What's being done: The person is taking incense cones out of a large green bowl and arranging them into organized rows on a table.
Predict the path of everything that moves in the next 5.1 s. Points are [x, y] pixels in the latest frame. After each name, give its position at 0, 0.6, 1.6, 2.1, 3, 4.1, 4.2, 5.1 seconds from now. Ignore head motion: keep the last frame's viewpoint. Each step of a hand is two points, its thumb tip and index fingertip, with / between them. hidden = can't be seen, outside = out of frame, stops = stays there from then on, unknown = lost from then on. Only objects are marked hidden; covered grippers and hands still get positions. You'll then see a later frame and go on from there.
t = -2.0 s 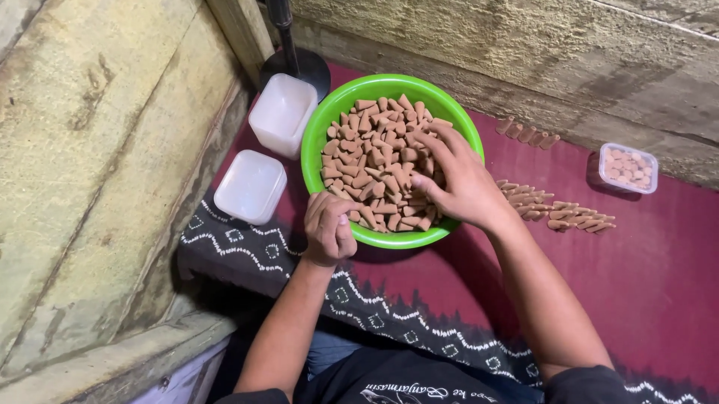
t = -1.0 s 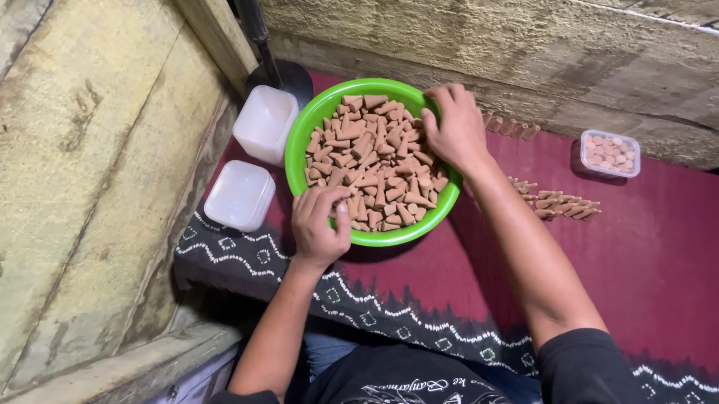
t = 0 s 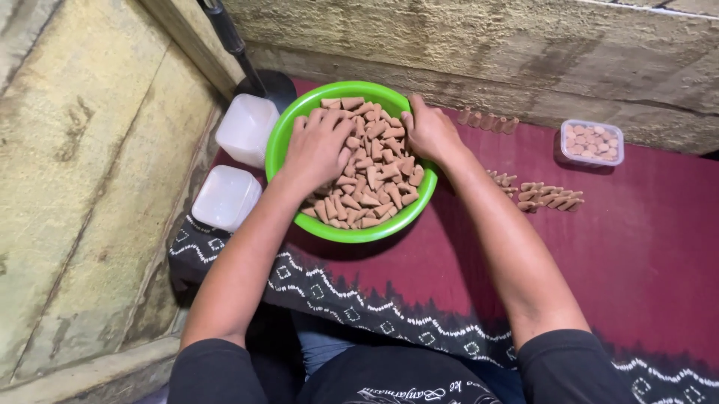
brown incense cone: hidden hidden hidden hidden [354, 99] [348, 110] [348, 111] [388, 73]
left hand: [348, 150]/[350, 130] [383, 184]/[379, 141] [328, 96]/[326, 101] [330, 103]/[329, 103] [322, 96]/[325, 92] [338, 105]/[341, 102] [338, 106]/[341, 102] [362, 139]/[367, 118]
right hand: [403, 114]/[405, 107] [401, 115]/[404, 105] [399, 120]/[396, 101] [388, 118]/[388, 113] [355, 107]/[353, 97] [353, 109]/[348, 95] [352, 110]/[351, 97] [394, 74]/[397, 67]

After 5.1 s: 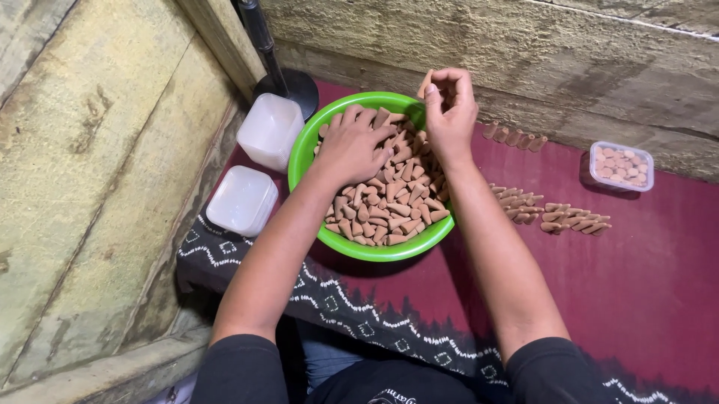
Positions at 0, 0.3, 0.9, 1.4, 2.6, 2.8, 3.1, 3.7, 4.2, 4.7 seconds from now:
brown incense cone: [425, 83] [419, 87] [412, 94] [413, 96] [395, 109] [395, 109] [398, 109] [443, 199] [567, 258] [614, 236]
brown incense cone: hidden hidden hidden hidden [388, 111] [388, 111] [388, 112] [388, 181] [506, 273] [600, 235]
left hand: [389, 149]/[395, 127] [397, 131]/[388, 118] [376, 118]/[375, 116] [394, 114]/[384, 107] [386, 105]/[394, 100] [385, 104]/[393, 100] [384, 105]/[392, 101] [391, 183]/[393, 176] [505, 279]/[512, 270] [596, 243]/[597, 236]
right hand: [431, 85]/[435, 78] [425, 90]/[430, 80] [415, 94]/[420, 84] [418, 96]/[421, 85] [402, 107]/[399, 90] [402, 108]/[399, 91] [400, 111]/[398, 89] [445, 197]/[445, 185] [572, 259]/[575, 253] [619, 234]/[624, 226]

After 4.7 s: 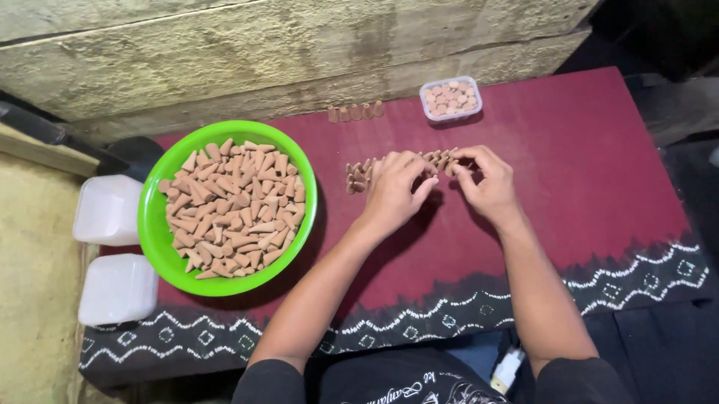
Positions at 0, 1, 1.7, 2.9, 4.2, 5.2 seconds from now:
brown incense cone: [451, 168] [439, 168] [443, 169] [445, 169] [444, 169] [431, 175]
left hand: [434, 182]/[430, 176] [432, 176]/[428, 170] [429, 179]/[430, 168] [431, 175]/[427, 166] [432, 173]/[429, 168] [354, 202]/[363, 196]
right hand: [454, 164]/[454, 156] [440, 170]/[438, 167] [449, 167]/[445, 160] [453, 165]/[450, 161] [453, 165]/[450, 162] [457, 153]/[453, 175]

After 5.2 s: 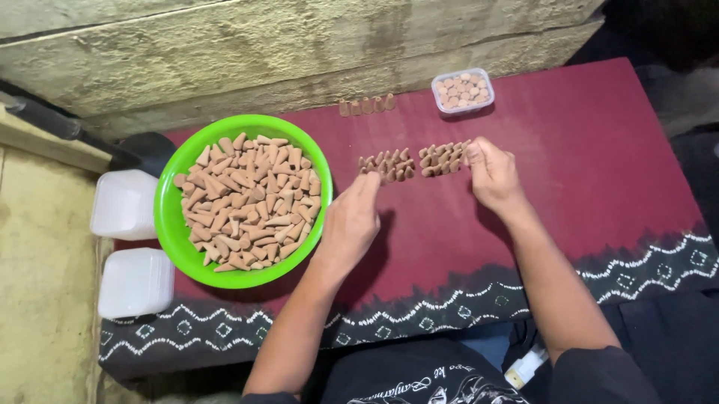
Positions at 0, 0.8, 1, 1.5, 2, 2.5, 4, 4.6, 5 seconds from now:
left hand: [371, 195]/[380, 190] [199, 220]/[184, 199] [189, 224]/[172, 197] [202, 227]/[182, 198] [204, 201]/[184, 176] [266, 202]/[255, 174] [173, 243]/[163, 204] [177, 238]/[168, 200] [192, 229]/[175, 196]
right hand: [473, 146]/[468, 167] [227, 210]/[235, 167] [225, 255]/[207, 215] [224, 209]/[194, 191] [282, 168]/[264, 158] [289, 171]/[264, 162] [240, 268]/[211, 247] [222, 215]/[194, 201] [242, 262]/[196, 219]

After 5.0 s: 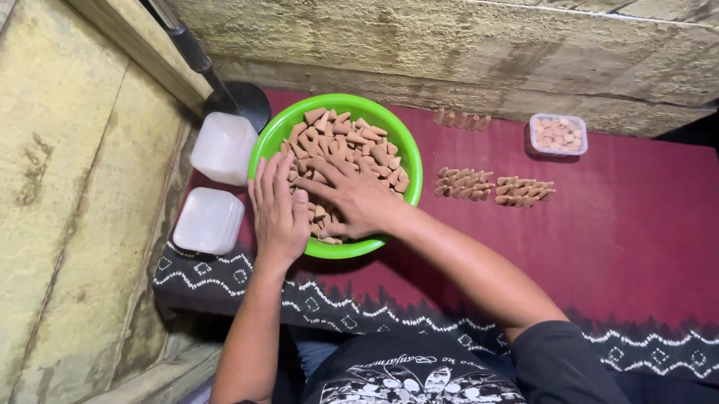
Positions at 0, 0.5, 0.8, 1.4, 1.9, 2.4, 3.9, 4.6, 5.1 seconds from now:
brown incense cone: hidden hidden hidden hidden [365, 172] [375, 162] [366, 171] [455, 234] [577, 215]
brown incense cone: hidden hidden hidden hidden hidden [343, 164] [357, 171] [375, 217] [499, 221]
left hand: [299, 192]/[289, 156] [350, 224]/[333, 167] [325, 191]/[336, 156] [303, 191]/[310, 171] [320, 227]/[329, 203] [340, 168]/[344, 164] [354, 169]/[361, 163] [377, 224]/[376, 213] [506, 227]/[514, 214]
right hand: [324, 234]/[297, 182] [359, 203]/[346, 171] [363, 195]/[356, 156] [342, 191]/[332, 183] [374, 168]/[357, 156] [381, 163]/[383, 138] [371, 167]/[364, 151] [461, 236]/[454, 229] [587, 218]/[585, 208]

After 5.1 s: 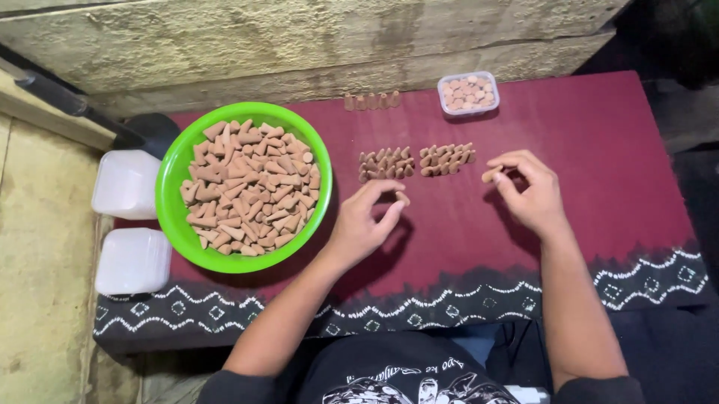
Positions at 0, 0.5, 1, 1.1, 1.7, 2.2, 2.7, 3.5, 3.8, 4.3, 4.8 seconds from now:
brown incense cone: [491, 174] [483, 164] [476, 165] stops
brown incense cone: [402, 199] [468, 164] hidden hidden hidden [462, 167] stops
left hand: [404, 204]/[407, 190] [467, 168]/[464, 162] [466, 168]/[463, 162] [466, 168]/[462, 162] [463, 168]/[461, 158] [427, 191]/[408, 199] [265, 218]/[272, 213] [133, 155]/[147, 143] [176, 160]/[179, 145] [201, 168]/[181, 145] [178, 160]/[170, 147]
right hand: [495, 175]/[491, 166] [489, 163]/[486, 157] [483, 161]/[478, 158] [481, 161]/[475, 158] [481, 160]/[479, 153] [487, 158]/[489, 167] [389, 191]/[374, 183] [229, 256]/[194, 227] [232, 201]/[200, 182] [197, 192]/[193, 164] [265, 239]/[231, 194]

